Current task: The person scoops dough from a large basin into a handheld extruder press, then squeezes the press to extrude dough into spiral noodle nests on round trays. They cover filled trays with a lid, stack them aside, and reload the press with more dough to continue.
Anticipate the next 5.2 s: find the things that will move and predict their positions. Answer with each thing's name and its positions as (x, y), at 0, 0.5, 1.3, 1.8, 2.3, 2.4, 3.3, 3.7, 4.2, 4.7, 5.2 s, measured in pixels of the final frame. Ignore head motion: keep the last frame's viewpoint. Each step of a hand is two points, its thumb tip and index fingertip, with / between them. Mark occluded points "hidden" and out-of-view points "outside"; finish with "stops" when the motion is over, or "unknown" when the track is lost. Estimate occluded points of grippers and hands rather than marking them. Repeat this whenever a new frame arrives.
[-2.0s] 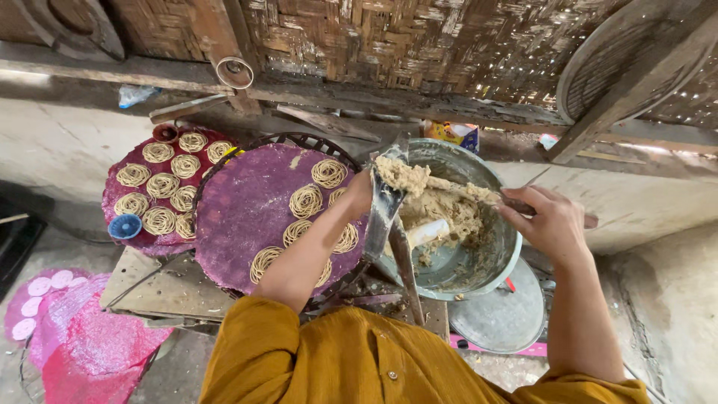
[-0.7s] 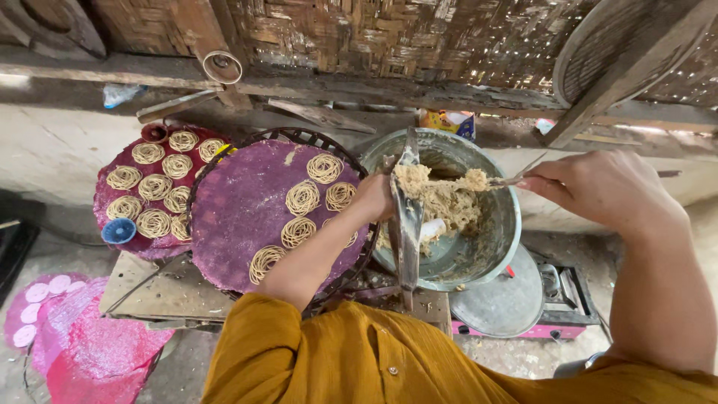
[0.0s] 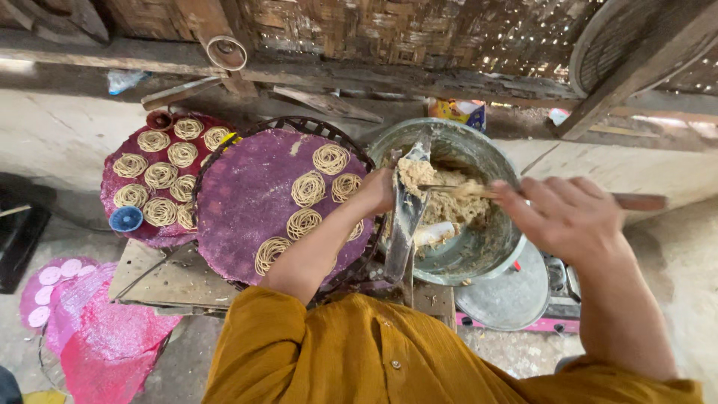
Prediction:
wooden dough press barrel half: (408, 202) (409, 186) (424, 178) (412, 168) (387, 140) (367, 129) (282, 121) (276, 219) (270, 227) (271, 209) (273, 193)
wooden press plunger with white piston: (417, 240) (430, 228) (426, 242) (418, 228) (421, 224) (415, 216) (391, 182) (403, 215) (317, 189) (290, 172) (294, 148)
wooden-handled dough spatula: (510, 194) (499, 212) (477, 210) (477, 206) (488, 189) (482, 198) (474, 230) stops
left hand: (397, 192)/(393, 183) (413, 177)/(406, 164) (419, 165)/(415, 168) (420, 167)/(422, 157) (412, 174)/(420, 155) (387, 162)/(397, 149) (322, 145)/(326, 126) (274, 256)/(280, 149) (284, 247)/(276, 229) (288, 221)/(281, 202) (178, 128)/(191, 61)
right hand: (521, 193)/(505, 184) (507, 228)/(513, 216) (484, 227)/(494, 216) (491, 221)/(498, 211) (491, 199)/(494, 191) (485, 205)/(488, 194) (478, 227)/(487, 197) (442, 240)/(383, 230) (335, 263)/(336, 186) (324, 257)/(319, 174) (364, 179)/(328, 202)

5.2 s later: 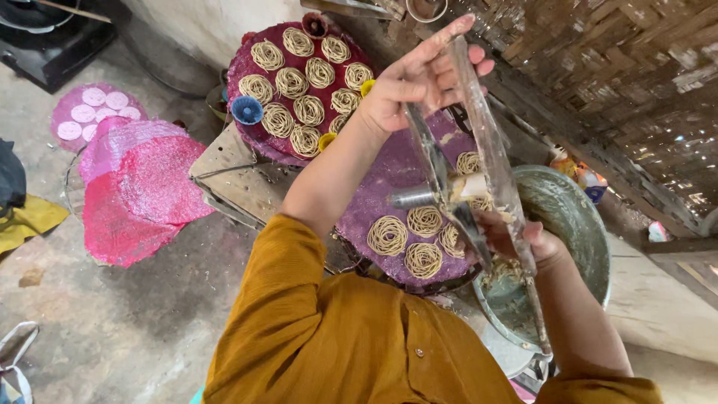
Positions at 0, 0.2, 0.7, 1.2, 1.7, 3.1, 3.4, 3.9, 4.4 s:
wooden dough press barrel half: (440, 189) (437, 177) (431, 162) (425, 158) (423, 184) (384, 178) (368, 200) (398, 158) (389, 146)
wooden press plunger with white piston: (494, 163) (474, 157) (462, 151) (460, 158) (453, 189) (416, 179) (400, 197) (428, 155) (415, 143)
left hand: (418, 87)/(464, 22) (392, 35)/(431, 41) (370, 28)/(406, 47) (359, 26)/(395, 49) (376, 67)/(414, 83) (295, 54)/(340, 39) (279, 75)/(334, 59) (323, 26)/(358, 30) (312, 15)/(354, 2)
right hand: (537, 229)/(457, 212) (515, 208)/(466, 199) (504, 215)/(493, 219) (498, 229)/(482, 213) (490, 250)/(475, 242) (464, 233)/(455, 219) (442, 251)/(434, 241) (483, 203)/(460, 218) (462, 174)/(454, 190)

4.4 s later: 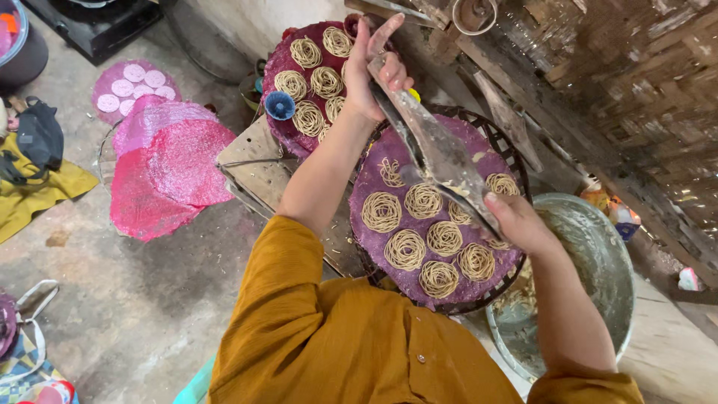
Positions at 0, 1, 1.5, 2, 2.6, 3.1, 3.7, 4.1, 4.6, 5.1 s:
wooden dough press barrel half: (417, 157) (403, 170) (422, 165) (544, 242) (595, 347) (556, 294) (546, 284) (547, 282) (534, 280) (477, 258)
wooden press plunger with white piston: (444, 157) (428, 169) (447, 160) (575, 230) (647, 393) (634, 340) (643, 332) (632, 321) (618, 320) (509, 310)
wooden-handled dough spatula: (548, 329) (548, 329) (548, 329) (548, 329) (548, 329) (548, 329) (553, 341) (574, 323) (547, 315) (534, 319)
left hand: (358, 18)/(402, 9) (336, 38)/(384, 28) (365, 17)/(421, 8) (538, 235)/(530, 228) (561, 336)/(563, 335) (578, 322)/(598, 302) (572, 304)/(590, 292) (572, 301)/(588, 288) (564, 301)/(578, 275) (492, 286)/(499, 265)
right hand: (489, 194)/(478, 209) (466, 212)/(462, 206) (482, 213)/(470, 206) (571, 286)/(549, 278) (661, 386)/(689, 384) (658, 377)/(681, 382) (536, 335)/(542, 322) (559, 307)/(561, 294) (525, 299)/(526, 282) (532, 319)/(525, 308)

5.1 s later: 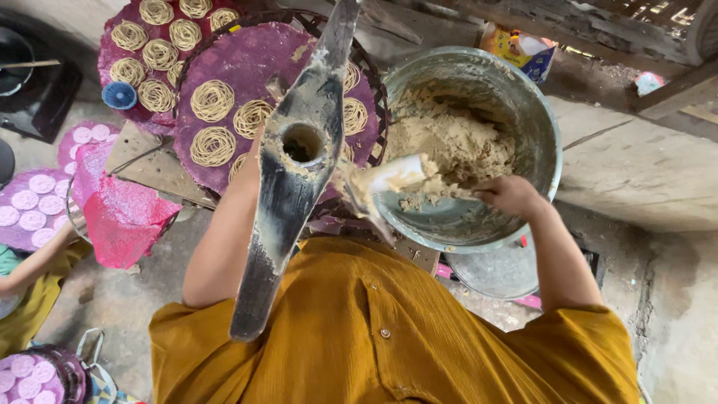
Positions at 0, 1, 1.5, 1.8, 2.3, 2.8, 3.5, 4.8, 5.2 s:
wooden dough press barrel half: (302, 146) (399, 147) (410, 151) (411, 152) (436, 142) (447, 134) (428, 111) (326, 150) (309, 135)
wooden press plunger with white piston: (365, 185) (377, 181) (386, 179) (389, 180) (449, 181) (450, 189) (432, 198) (434, 161) (353, 125)
wooden-handled dough spatula: (471, 194) (505, 167) (537, 138) (531, 141) (494, 119) (516, 159) (495, 199) hidden hidden
left hand: (332, 168)/(334, 144) (389, 138)/(391, 121) (393, 143)/(395, 123) (398, 140)/(397, 128) (428, 119)/(424, 107) (441, 118)/(435, 108) (420, 112)/(412, 101) (331, 176)/(340, 129) (317, 160)/(320, 131)
right hand: (474, 195)/(469, 189) (466, 156)/(456, 145) (541, 145)/(555, 122) (463, 148)/(468, 136) (505, 151)/(511, 137) (521, 163)/(533, 165) (498, 213)/(512, 200) (429, 211)/(427, 151) (347, 204)/(355, 149)

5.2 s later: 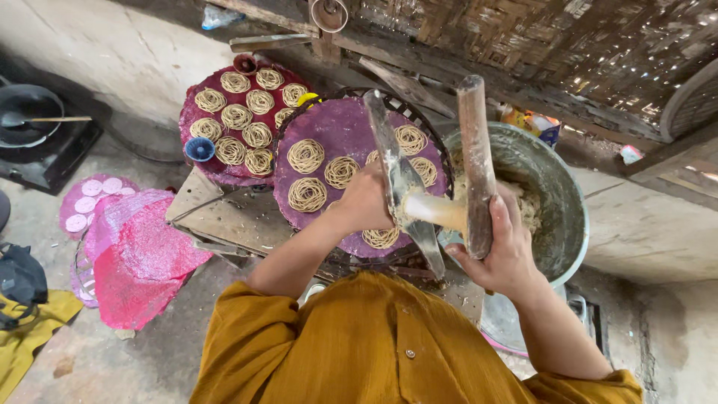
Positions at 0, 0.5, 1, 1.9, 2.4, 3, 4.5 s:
wooden dough press barrel half: (402, 189) (384, 193) (250, 242) (254, 264) (249, 273) (281, 261) (408, 198)
wooden press plunger with white piston: (477, 180) (416, 175) (244, 216) (205, 266) (194, 275) (228, 249) (438, 178)
round woven tray with purple liner: (361, 177) (361, 177) (361, 177) (376, 163) (353, 177) (349, 184) (349, 176)
left hand: (406, 210)/(412, 186) (397, 214)/(396, 197) (256, 225)/(250, 186) (193, 262)/(194, 234) (198, 263)/(200, 236) (249, 237)/(251, 208) (344, 79)/(388, 67)
right hand: (452, 246)/(497, 197) (413, 243)/(438, 189) (447, 152)/(459, 140) (461, 192)/(457, 199) (458, 201)/(455, 209) (426, 260)/(418, 262) (487, 217)/(445, 228)

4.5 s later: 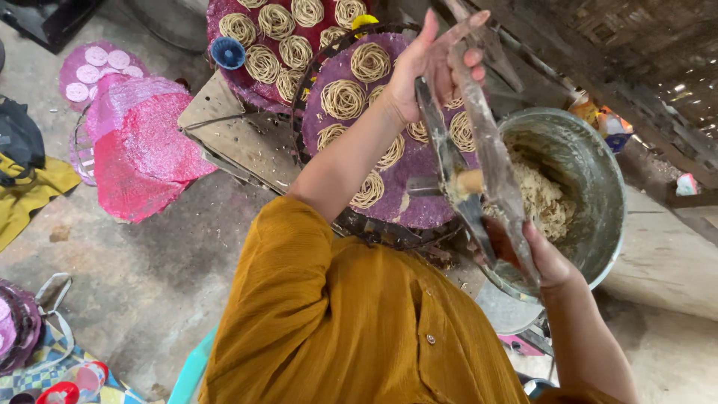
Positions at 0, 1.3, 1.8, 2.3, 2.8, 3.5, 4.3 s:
wooden dough press barrel half: (454, 180) (432, 194) (475, 177) (487, 166) (484, 164) (470, 178) (498, 296)
wooden press plunger with white piston: (496, 168) (464, 203) (511, 181) (520, 177) (520, 175) (494, 189) (525, 300)
left hand: (430, 14)/(488, 12) (394, 45)/(448, 49) (464, 16)/(523, 22) (468, 13)/(518, 19) outside/(524, 1) (463, 32)/(514, 46) (178, 147)/(193, 135)
right hand: (533, 226)/(478, 219) (500, 266)/(479, 263) (538, 248)/(511, 246) (545, 231)/(524, 237) (541, 236)/(530, 231) (506, 241)/(498, 232) (542, 324)/(528, 309)

